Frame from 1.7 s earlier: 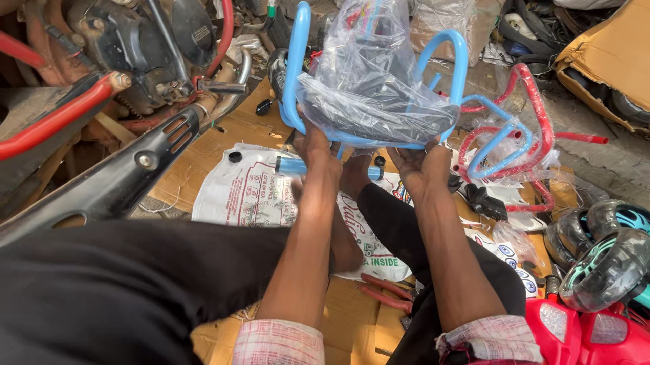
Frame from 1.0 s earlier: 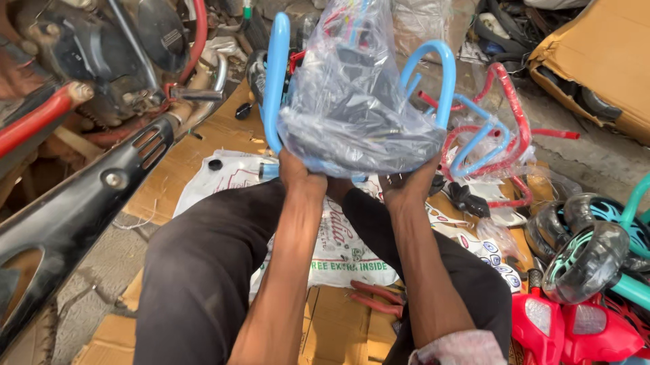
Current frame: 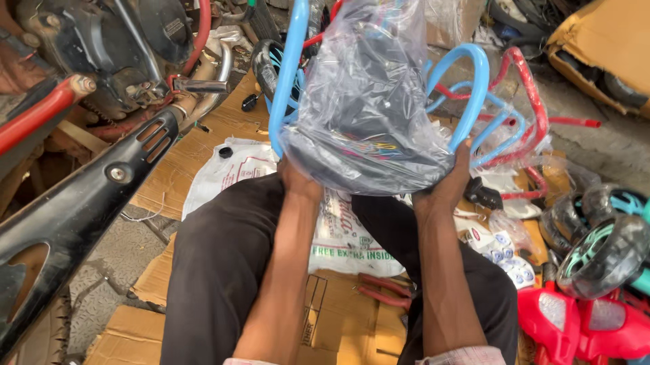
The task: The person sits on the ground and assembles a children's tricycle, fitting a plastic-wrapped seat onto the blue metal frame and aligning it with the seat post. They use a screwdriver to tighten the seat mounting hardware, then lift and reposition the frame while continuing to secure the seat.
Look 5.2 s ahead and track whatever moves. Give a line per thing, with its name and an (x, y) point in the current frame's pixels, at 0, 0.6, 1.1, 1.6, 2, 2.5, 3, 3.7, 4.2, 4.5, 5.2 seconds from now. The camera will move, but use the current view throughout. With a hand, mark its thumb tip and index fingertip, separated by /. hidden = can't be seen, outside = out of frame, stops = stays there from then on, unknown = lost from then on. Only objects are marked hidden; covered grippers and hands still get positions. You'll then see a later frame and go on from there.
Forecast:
blue tricycle frame with plastic-wrapped seat: (368, 106) (383, 113) (380, 121) (397, 123) (399, 123) (393, 127) (390, 124) (427, 104) (443, 113) (432, 106) (431, 128)
left hand: (291, 130)/(304, 126) (284, 146)/(309, 132) (287, 135)/(310, 130) (294, 143)/(322, 147) (295, 147)/(321, 152) (294, 153)/(320, 156) (290, 137)/(317, 139) (367, 120)/(371, 125) (403, 121)/(407, 137) (447, 141)/(439, 150) (365, 107)/(367, 116)
right hand: (468, 143)/(442, 132) (474, 155)/(445, 149) (474, 159)/(447, 151) (486, 159)/(453, 150) (491, 165)/(457, 154) (489, 171)/(455, 159) (478, 164)/(451, 152) (494, 132)/(504, 152) (469, 158)/(458, 158) (490, 146)/(477, 145) (486, 181)/(474, 178)

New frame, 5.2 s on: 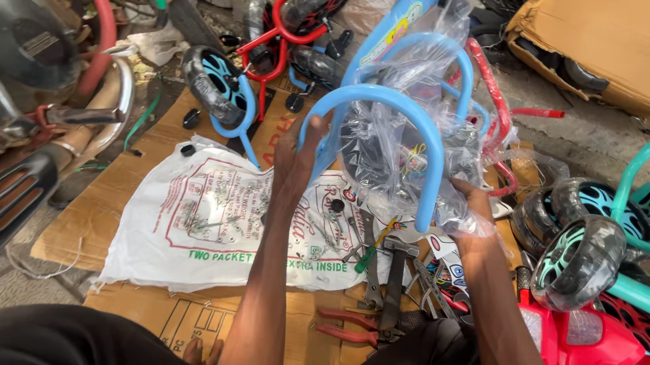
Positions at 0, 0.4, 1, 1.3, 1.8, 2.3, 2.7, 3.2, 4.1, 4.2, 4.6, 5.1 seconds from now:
blue tricycle frame with plastic-wrapped seat: (391, 132) (418, 118) (395, 143) (389, 143) (362, 131) (356, 137) (348, 128) (379, 136) (416, 149) (420, 154) (417, 157) (423, 161)
left hand: (310, 118)/(317, 126) (359, 146)/(353, 144) (330, 212)/(353, 219) (370, 185)/(323, 145) (361, 200)/(328, 154) (363, 204)/(331, 159) (375, 208)/(339, 148) (336, 159)/(315, 142) (372, 184)/(344, 148) (372, 196)/(342, 174) (397, 200)/(375, 170) (400, 197)/(377, 175)
right hand: (455, 181)/(442, 179) (493, 123)/(483, 123) (490, 140)/(483, 135) (483, 133)/(480, 130) (460, 90)/(480, 53) (462, 141)/(465, 123) (380, 160)/(369, 154) (421, 189)/(410, 157) (473, 141)/(457, 131) (484, 146)/(477, 136) (467, 149)/(469, 147) (483, 148)/(479, 139)

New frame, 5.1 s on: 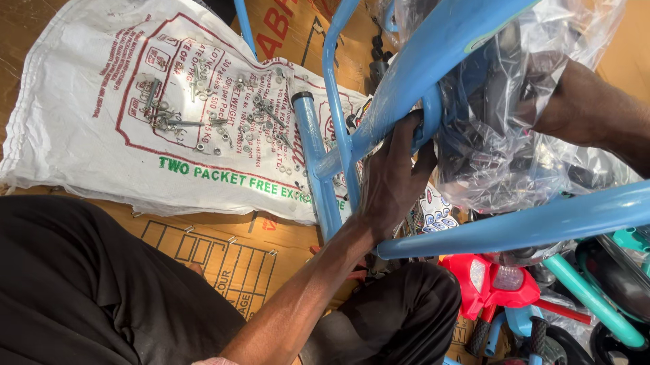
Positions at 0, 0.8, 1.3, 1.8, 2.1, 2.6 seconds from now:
blue tricycle frame with plastic-wrapped seat: (457, 112) (451, 106) (432, 100) (431, 94) stops
left hand: (430, 148)/(421, 118) (429, 150)/(430, 127) (414, 144)/(412, 123) (415, 141)/(408, 114) (419, 143)/(415, 116) (421, 142)/(423, 123)
right hand: (511, 114)/(507, 103) (499, 119)/(515, 131) (467, 113)/(452, 115) (488, 118)/(486, 120) (495, 122)/(496, 121) (483, 105)/(472, 98)

